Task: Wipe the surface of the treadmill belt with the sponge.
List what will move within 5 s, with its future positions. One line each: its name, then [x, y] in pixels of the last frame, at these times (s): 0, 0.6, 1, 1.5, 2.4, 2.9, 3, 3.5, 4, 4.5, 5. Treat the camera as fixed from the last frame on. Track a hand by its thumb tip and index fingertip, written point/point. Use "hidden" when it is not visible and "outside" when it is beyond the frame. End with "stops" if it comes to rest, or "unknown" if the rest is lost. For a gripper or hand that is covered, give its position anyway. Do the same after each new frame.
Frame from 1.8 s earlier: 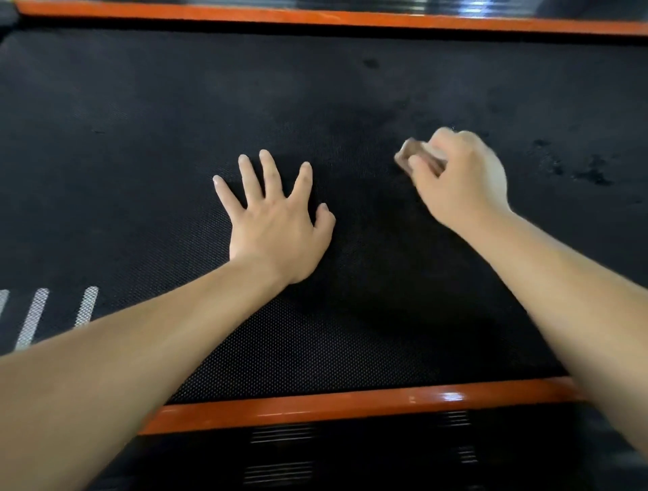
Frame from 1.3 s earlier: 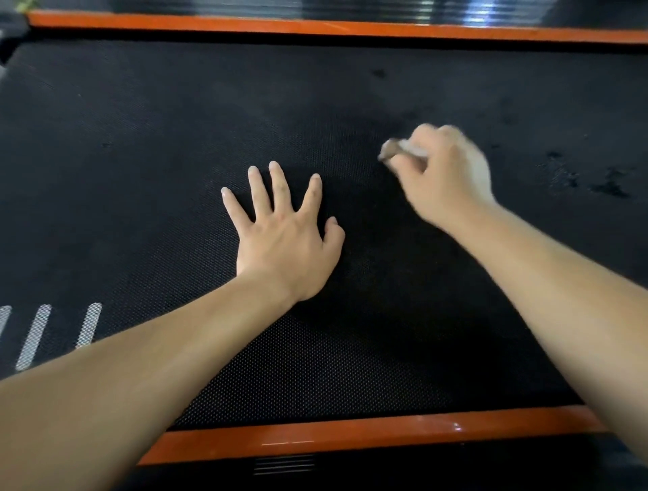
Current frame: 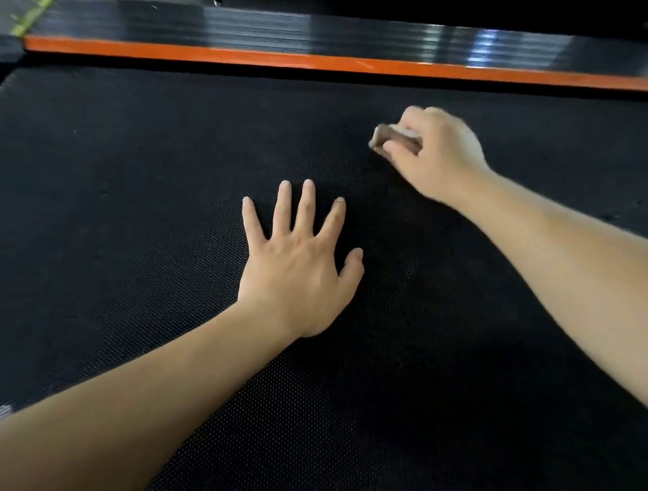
dirty gray-brown sponge: [396, 138] [370, 100] [388, 97] [451, 99] [480, 176] [479, 267] [526, 238] [537, 285] [517, 416] [575, 438] outside
left hand: [358, 247]/[338, 194] [359, 248]/[337, 195] [360, 247]/[338, 194] [361, 247]/[339, 192] [358, 248]/[338, 195] [356, 248]/[337, 196] [356, 247]/[337, 196] [355, 248]/[335, 199] [357, 260]/[344, 218] [434, 360]/[414, 290] [462, 314]/[447, 260]
right hand: [389, 144]/[404, 145] [365, 103]/[377, 106] [381, 101]/[396, 103] [441, 107]/[454, 109] [465, 178]/[488, 191] [463, 278]/[490, 294] [516, 243]/[538, 253] [529, 278]/[560, 308] [509, 433]/[530, 440] [553, 434]/[608, 469] [631, 400]/outside

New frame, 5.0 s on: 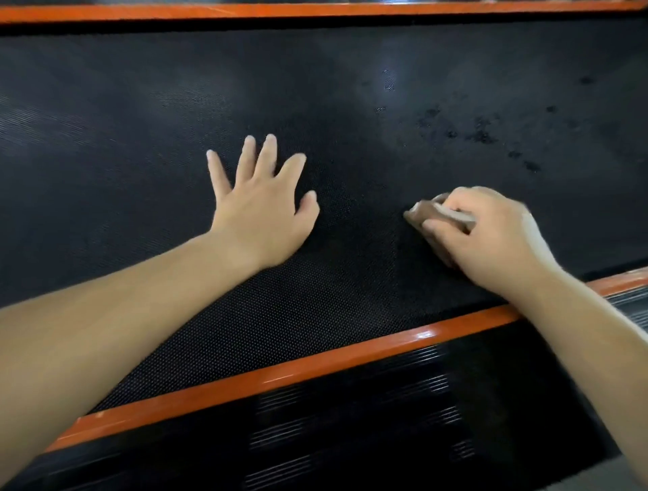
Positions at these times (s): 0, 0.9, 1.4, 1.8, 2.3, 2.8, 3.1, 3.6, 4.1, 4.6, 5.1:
dirty gray-brown sponge: [437, 216] [374, 185] [365, 174] [351, 164] [341, 125] [337, 99] [342, 48] [327, 34] [308, 33] [345, 49] [377, 55]
left hand: [307, 191]/[296, 156] [317, 194]/[303, 157] [319, 192]/[303, 157] [323, 191]/[304, 155] [321, 192]/[305, 156] [316, 152]/[297, 122] [324, 147]/[304, 112] [328, 148]/[304, 114] stops
right hand: [424, 222]/[441, 232] [366, 187]/[381, 194] [355, 181]/[374, 186] [341, 168]/[356, 171] [332, 131]/[345, 137] [327, 103]/[346, 114] [337, 50]/[352, 53] [321, 40]/[336, 42] [304, 37]/[315, 35] [338, 57]/[353, 56] [373, 65]/[389, 67]

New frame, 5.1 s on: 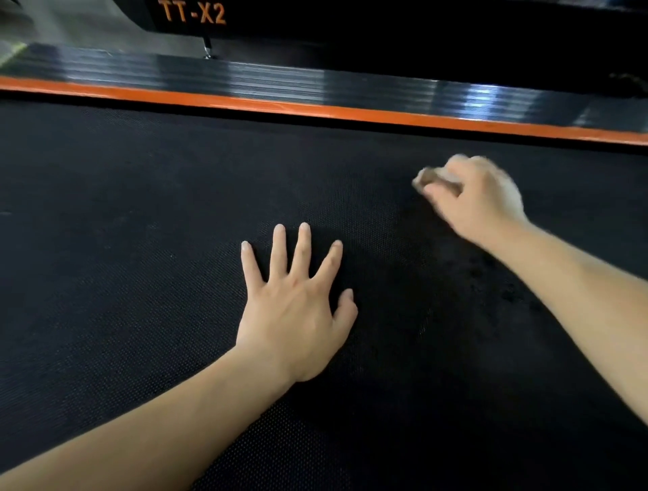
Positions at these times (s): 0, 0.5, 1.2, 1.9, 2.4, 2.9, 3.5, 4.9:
dirty gray-brown sponge: [436, 179] [469, 199] [427, 331] [481, 319] [460, 466] outside [612, 343] [472, 252]
left hand: [351, 289]/[336, 238] [349, 290]/[335, 238] [351, 290]/[336, 241] [341, 296]/[334, 255] [392, 378]/[387, 318] [402, 382]/[386, 317] [452, 331]/[431, 279] [458, 335]/[431, 277]
right hand: [429, 188]/[449, 193] [456, 197]/[478, 210] [419, 340]/[439, 339] [479, 317]/[507, 344] [448, 467]/[477, 487] outside [603, 347]/[598, 346] [465, 258]/[481, 257]

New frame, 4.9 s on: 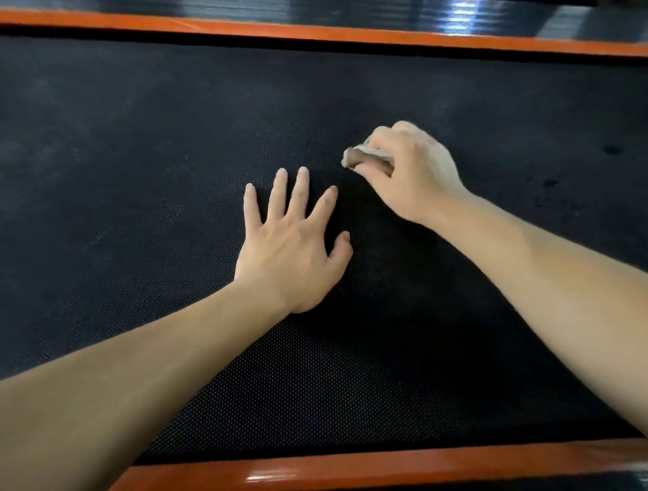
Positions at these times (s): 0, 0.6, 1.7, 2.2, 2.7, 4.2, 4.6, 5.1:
dirty gray-brown sponge: [368, 158] [413, 91] [363, 56] [444, 59] [442, 90] [514, 240] [522, 289] [582, 323]
left hand: [346, 231]/[330, 185] [349, 195]/[336, 157] [354, 186]/[339, 143] [353, 186]/[339, 145] [353, 186]/[338, 145] [404, 266]/[385, 213] [402, 266]/[383, 212] [399, 264]/[383, 213]
right hand: [360, 164]/[378, 164] [405, 94]/[421, 89] [357, 60]/[369, 55] [439, 61]/[452, 63] [435, 92]/[453, 98] [505, 240]/[537, 262] [507, 297]/[532, 308] [562, 329]/[583, 345]

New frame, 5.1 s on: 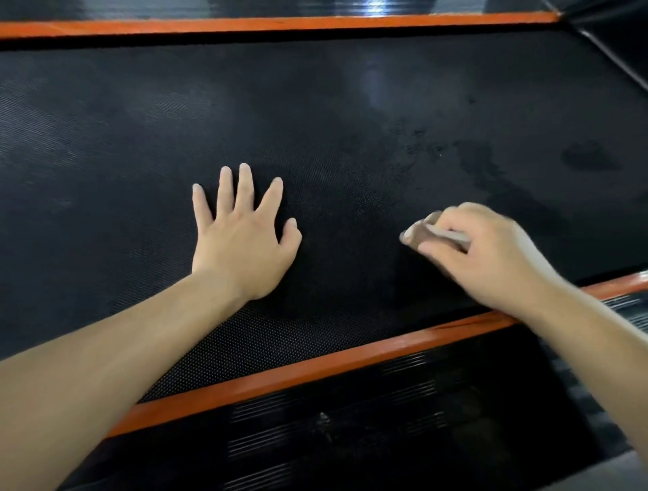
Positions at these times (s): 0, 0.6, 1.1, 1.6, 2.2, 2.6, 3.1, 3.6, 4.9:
dirty gray-brown sponge: [432, 235] [416, 242] [418, 149] [380, 122] [370, 116] [369, 94] [365, 55] [338, 54] [414, 48]
left hand: [289, 219]/[273, 178] [296, 220]/[288, 181] [303, 220]/[288, 181] [303, 217]/[288, 184] [338, 154]/[318, 127] [342, 153]/[319, 121] [344, 127]/[325, 104] [349, 132]/[325, 101] [350, 133]/[324, 105]
right hand: [420, 243]/[437, 252] [408, 248]/[426, 251] [412, 147]/[429, 157] [370, 123]/[393, 137] [362, 122]/[376, 124] [362, 100]/[380, 100] [355, 59]/[368, 61] [332, 58]/[348, 59] [406, 47]/[419, 50]

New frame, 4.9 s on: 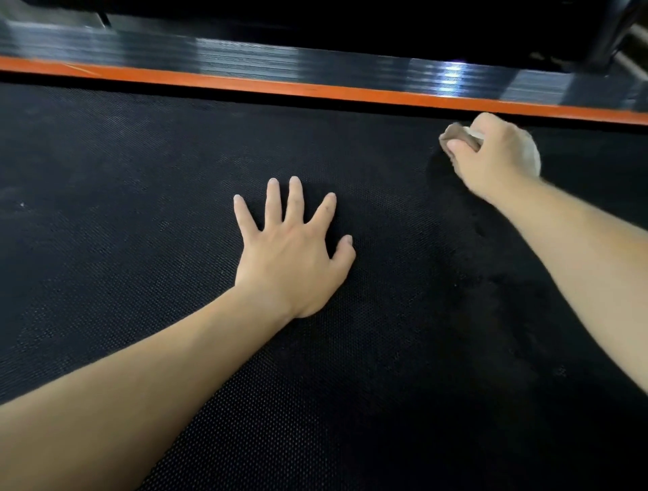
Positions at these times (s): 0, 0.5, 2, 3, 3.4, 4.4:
dirty gray-brown sponge: [461, 138] [437, 191] [493, 303] outside [629, 490] [525, 323]
left hand: [347, 236]/[329, 191] [352, 252]/[337, 210] [376, 301]/[355, 242] [385, 327]/[360, 269] [425, 330]/[404, 278] [459, 322]/[428, 267]
right hand: [450, 136]/[467, 141] [423, 192]/[456, 209] [478, 296]/[516, 327] outside [603, 490]/outside [516, 327]/[535, 337]

